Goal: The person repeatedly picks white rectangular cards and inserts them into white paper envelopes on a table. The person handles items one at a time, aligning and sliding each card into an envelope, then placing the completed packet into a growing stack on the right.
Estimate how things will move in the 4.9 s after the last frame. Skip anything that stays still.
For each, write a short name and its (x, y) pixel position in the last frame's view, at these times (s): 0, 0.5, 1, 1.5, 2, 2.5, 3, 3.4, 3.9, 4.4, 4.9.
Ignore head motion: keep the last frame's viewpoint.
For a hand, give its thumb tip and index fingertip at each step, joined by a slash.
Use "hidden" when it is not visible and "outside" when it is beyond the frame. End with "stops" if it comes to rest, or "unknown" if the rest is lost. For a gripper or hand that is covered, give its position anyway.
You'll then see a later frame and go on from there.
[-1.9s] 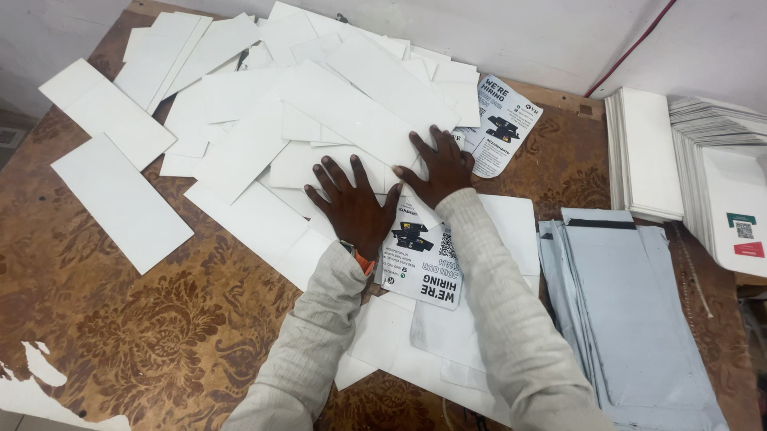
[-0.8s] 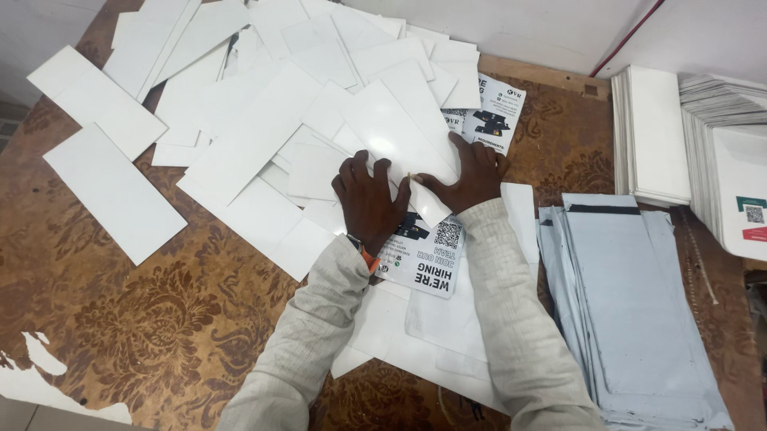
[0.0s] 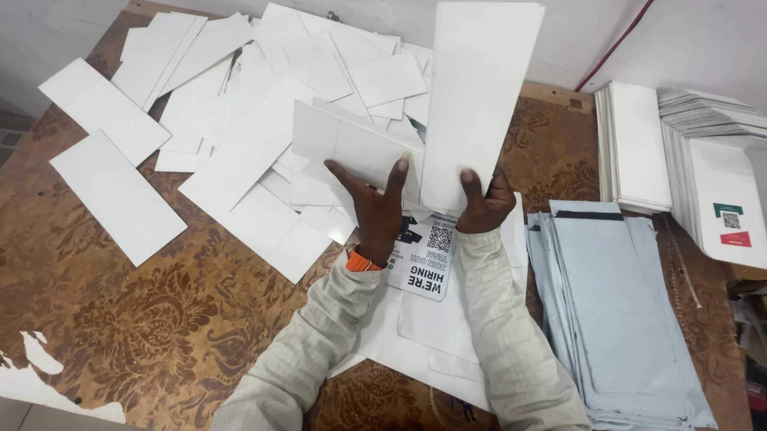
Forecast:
bunch of white cards: (461, 120) (430, 122) (449, 165) (464, 172) (469, 178) (529, 187) (466, 201) (460, 204) (533, 154) (480, 162) (470, 191)
left hand: (405, 165)/(331, 164) (431, 178)/(377, 124) (460, 193)/(396, 126) (479, 205)/(419, 139) (445, 225)/(426, 201) (432, 216)/(444, 188) (411, 210)/(432, 173) (413, 219)/(439, 187) (432, 189)/(398, 143) (433, 213)/(434, 197) (419, 224)/(428, 192)
right hand: (465, 169)/(473, 159) (432, 185)/(447, 155) (448, 184)/(478, 139) (465, 177)/(486, 150) (480, 174)/(495, 151) (566, 180)/(641, 136) (495, 200)/(541, 143) (469, 214)/(476, 185) (501, 175)/(506, 161) (469, 187)/(479, 165) (470, 210)/(489, 162)

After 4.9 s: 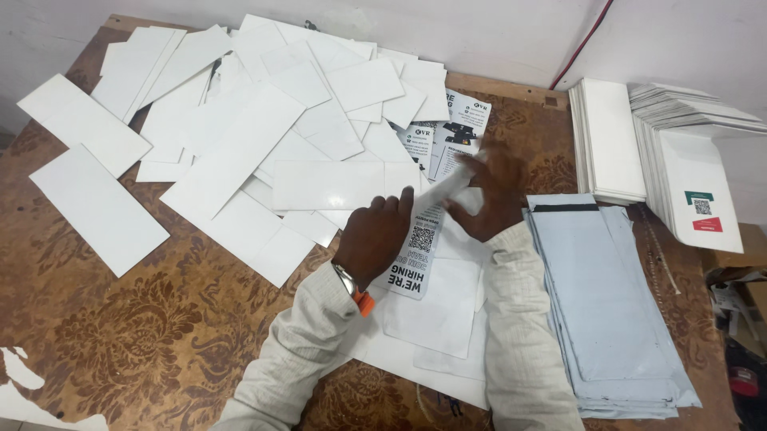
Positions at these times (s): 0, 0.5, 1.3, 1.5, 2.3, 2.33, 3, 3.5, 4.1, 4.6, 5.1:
bunch of white cards: (443, 188) (441, 199) (440, 166) (437, 163) (400, 133) (394, 133) (364, 137) (392, 126) (521, 93) (648, 92) (636, 101)
left hand: (395, 222)/(403, 190) (399, 226)/(403, 206) (417, 193)/(396, 154) (415, 197)/(404, 182) (396, 196)/(390, 191) (393, 194)/(388, 189) (383, 190)/(378, 188) (379, 196)/(385, 184) stops
right hand: (445, 207)/(460, 159) (438, 204)/(455, 178) (423, 191)/(433, 166) (422, 191)/(434, 167) (402, 189)/(435, 160) (399, 193)/(430, 165) (386, 228)/(413, 186) (396, 219)/(426, 179) (460, 176)/(509, 147) (575, 153)/(635, 136) (587, 184)/(638, 164)

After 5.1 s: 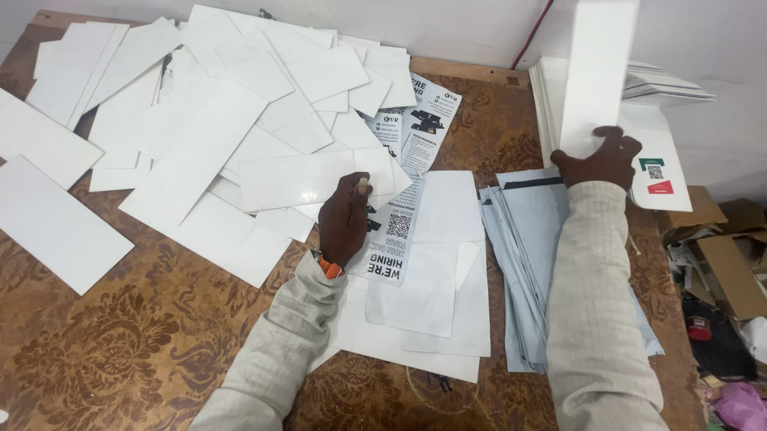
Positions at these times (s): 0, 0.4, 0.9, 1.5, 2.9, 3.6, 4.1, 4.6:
bunch of white cards: (597, 78) (572, 106) (572, 103) (571, 101) (572, 101) (582, 106) stops
bunch of glossy white cards: (312, 180) (312, 180) (312, 180) (312, 180) (312, 180) (351, 184) (355, 177) (361, 173)
left hand: (360, 183)/(365, 179) (365, 184)/(369, 179) (366, 182)/(370, 180) (364, 180)/(370, 179) (369, 184)/(372, 179) (312, 171)/(263, 163) (325, 176)/(270, 160) (332, 181)/(268, 164)
right hand: (556, 161)/(601, 138) (550, 158)/(578, 152) (556, 155)/(582, 152) (556, 150)/(581, 152) (556, 145)/(583, 142) (373, 191)/(406, 140) (364, 202)/(388, 157) (373, 199)/(392, 150)

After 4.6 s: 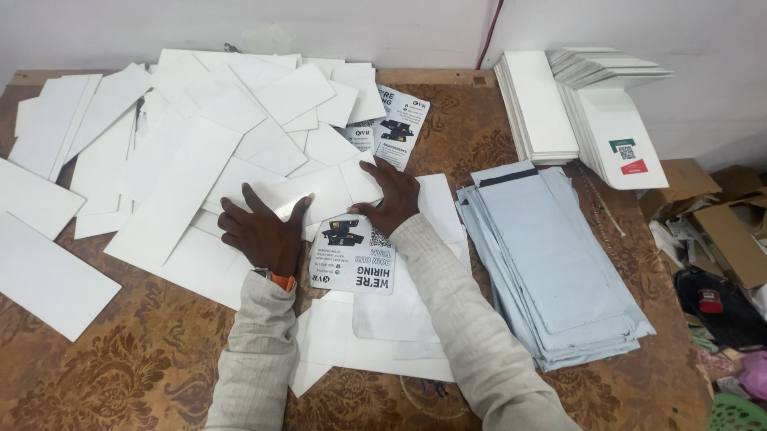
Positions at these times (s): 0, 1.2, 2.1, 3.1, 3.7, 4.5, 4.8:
bunch of glossy white cards: (321, 192) (329, 186) (334, 186) (332, 208) (326, 211) stops
left hand: (309, 200)/(244, 190) (295, 193)/(238, 180) (263, 187)/(239, 179) (302, 196)/(265, 184) (235, 185)/(173, 181) (280, 195)/(220, 178) (304, 209)/(258, 183)
right hand: (351, 214)/(363, 165) (376, 183)/(378, 159) (381, 176)/(394, 153) (351, 217)/(369, 173) (390, 179)/(404, 148) (348, 238)/(349, 191) (346, 241)/(343, 181)

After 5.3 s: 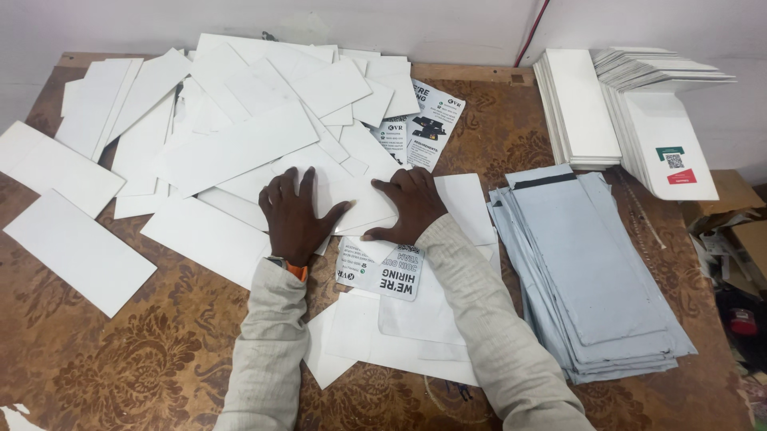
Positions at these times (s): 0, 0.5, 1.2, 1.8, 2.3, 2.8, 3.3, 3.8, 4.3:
bunch of glossy white cards: (354, 201) (348, 201) (356, 179) (373, 109) (381, 141) (391, 140) (402, 135) (358, 116) (317, 107)
left hand: (349, 206)/(307, 173) (335, 193)/(298, 174) (343, 162)/(302, 139) (351, 153)/(359, 153) (366, 155)/(352, 132) (373, 176)/(364, 156) (379, 184)/(374, 175) (367, 178)/(361, 173) (356, 173)/(354, 162)
right hand: (367, 245)/(378, 184) (354, 238)/(364, 162) (354, 209)/(379, 162) (372, 153)/(391, 126) (371, 158)/(392, 120) (382, 153)/(396, 123) (393, 148)/(406, 121) (374, 155)/(408, 128) (361, 203)/(372, 157)

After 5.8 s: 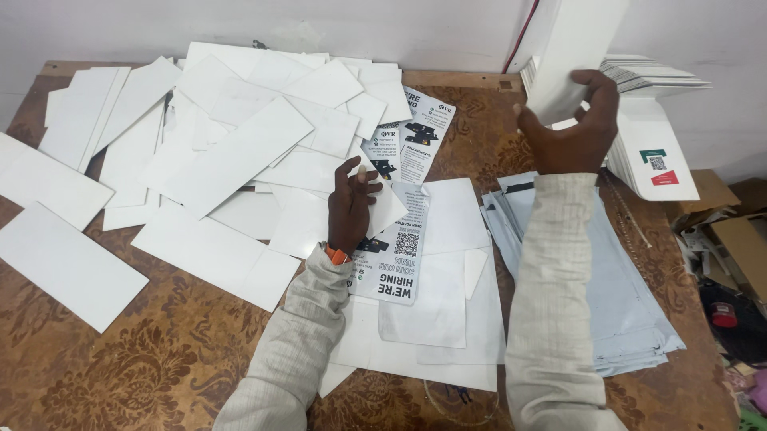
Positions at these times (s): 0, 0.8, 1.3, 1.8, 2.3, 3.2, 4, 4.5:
bunch of glossy white cards: (575, 54) (568, 101) (569, 101) (566, 101) (568, 107) stops
bunch of white cards: hidden hidden hidden hidden (359, 184) (334, 156) (340, 146) (351, 145)
left hand: (361, 175)/(359, 161) (363, 175)/(360, 162) (363, 179)/(363, 162) (363, 180)/(361, 162) (325, 159)/(303, 143) (330, 178)/(309, 180) (348, 178)/(302, 165) (359, 177)/(327, 166)
right hand: (522, 108)/(574, 76) (553, 148)/(581, 136) (552, 147)/(581, 139) (548, 145)/(583, 133) (428, 148)/(465, 120) (341, 205)/(356, 189) (354, 199)/(374, 152) (365, 186)/(393, 141)

